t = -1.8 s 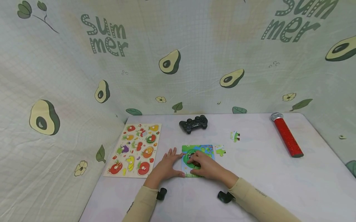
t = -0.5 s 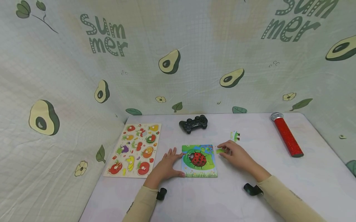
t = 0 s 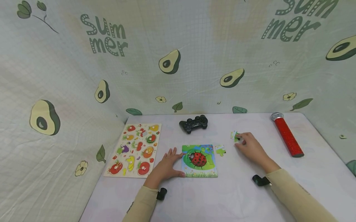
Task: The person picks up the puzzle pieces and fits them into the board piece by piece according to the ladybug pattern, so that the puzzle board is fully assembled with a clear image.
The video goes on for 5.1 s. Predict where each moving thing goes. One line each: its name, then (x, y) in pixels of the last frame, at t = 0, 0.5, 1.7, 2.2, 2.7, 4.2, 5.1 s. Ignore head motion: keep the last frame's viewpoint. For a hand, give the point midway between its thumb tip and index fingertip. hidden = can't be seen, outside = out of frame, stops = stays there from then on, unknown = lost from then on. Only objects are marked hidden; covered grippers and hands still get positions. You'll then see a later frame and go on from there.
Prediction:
green and white jigsaw piece with black marks: (235, 136) (236, 135) (234, 138) (232, 142) (227, 148) (206, 166) (198, 170)
right hand: (239, 141) (239, 136) (238, 136) (237, 140) (232, 146) (209, 166) (199, 171)

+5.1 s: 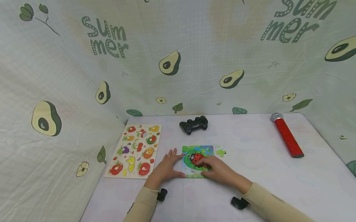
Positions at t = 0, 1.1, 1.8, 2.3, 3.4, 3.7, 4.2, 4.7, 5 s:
light green and white jigsaw piece: (220, 151) (220, 151) (220, 151) (220, 151) (224, 151) (225, 152) (228, 152) (227, 155) (222, 159)
right hand: (200, 172) (200, 173) (200, 172) (207, 166) (225, 150) (229, 150) (232, 151) (230, 154) (223, 158)

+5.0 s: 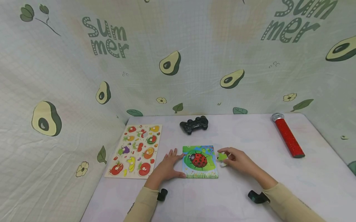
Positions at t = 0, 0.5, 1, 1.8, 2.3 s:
light green and white jigsaw piece: (222, 159) (214, 166) (211, 168) stops
right hand: (223, 158) (215, 167) (210, 169) stops

